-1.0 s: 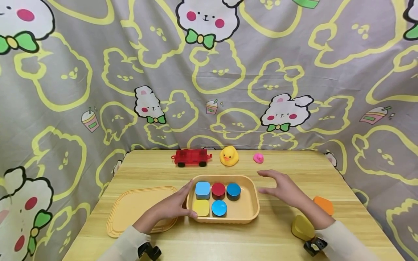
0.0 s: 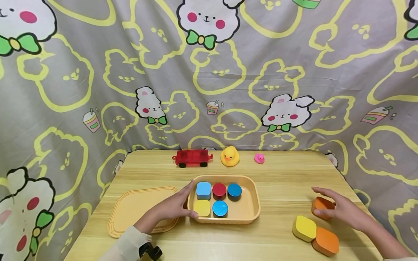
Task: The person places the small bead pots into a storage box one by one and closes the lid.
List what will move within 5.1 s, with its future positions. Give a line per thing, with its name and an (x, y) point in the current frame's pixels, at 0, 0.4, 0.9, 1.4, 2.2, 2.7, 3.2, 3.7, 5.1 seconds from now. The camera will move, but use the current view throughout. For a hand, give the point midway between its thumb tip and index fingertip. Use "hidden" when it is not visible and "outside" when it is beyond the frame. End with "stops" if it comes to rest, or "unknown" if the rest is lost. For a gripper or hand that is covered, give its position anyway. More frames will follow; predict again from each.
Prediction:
orange square bead pot: (323, 207) (322, 208) (321, 207) (307, 200) (268, 189) (246, 197) (237, 204) (235, 208) (236, 209)
right hand: (315, 200) (322, 205) (321, 207) (306, 199) (267, 190) (244, 198) (237, 205) (234, 209) (264, 201)

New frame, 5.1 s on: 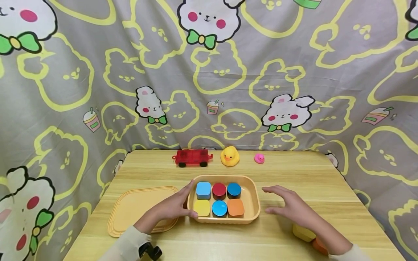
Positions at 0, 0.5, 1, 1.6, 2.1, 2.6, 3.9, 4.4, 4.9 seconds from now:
yellow square bead pot: (302, 233) (302, 233) (303, 227) (299, 221) (287, 206) (265, 191) (244, 189) stops
right hand: (264, 201) (289, 214) (297, 227) (293, 222) (281, 206) (262, 193) (241, 191) stops

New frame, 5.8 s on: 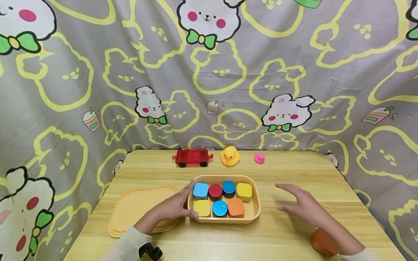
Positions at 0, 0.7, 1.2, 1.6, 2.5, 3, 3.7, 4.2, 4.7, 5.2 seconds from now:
orange square bead pot: (324, 243) (324, 243) (325, 242) (318, 234) (274, 202) (253, 199) (248, 205) stops
right hand: (277, 196) (314, 225) (323, 239) (316, 233) (269, 202) (249, 202) (244, 207) stops

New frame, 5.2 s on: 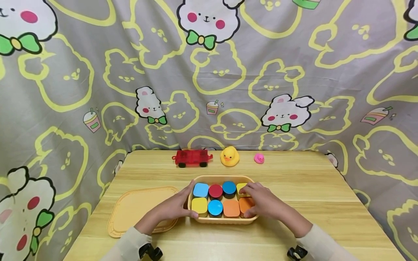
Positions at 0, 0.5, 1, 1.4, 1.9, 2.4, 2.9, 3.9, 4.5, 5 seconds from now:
peach plastic box lid: (143, 211) (143, 211) (143, 211) (143, 211) (143, 211) (144, 210) (144, 209) (144, 199) (157, 183) (186, 177)
right hand: (242, 206) (229, 193) (204, 182) (182, 179) (169, 182) (169, 186) (167, 184) (170, 176) (186, 164) (217, 161)

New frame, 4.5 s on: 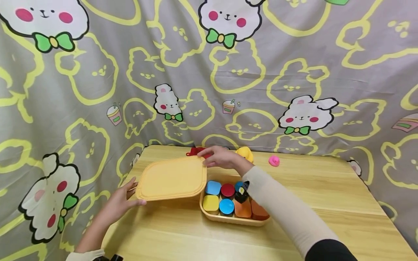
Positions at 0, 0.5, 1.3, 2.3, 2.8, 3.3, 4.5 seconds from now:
peach plastic box lid: (172, 178) (200, 174) (233, 173) (236, 179) (234, 186) (236, 193) hidden
left hand: (140, 190) (170, 182) (200, 171) (200, 171) (201, 187) (204, 194) unknown
right hand: (200, 161) (231, 160) (270, 174) (273, 180) (270, 193) (270, 200) unknown

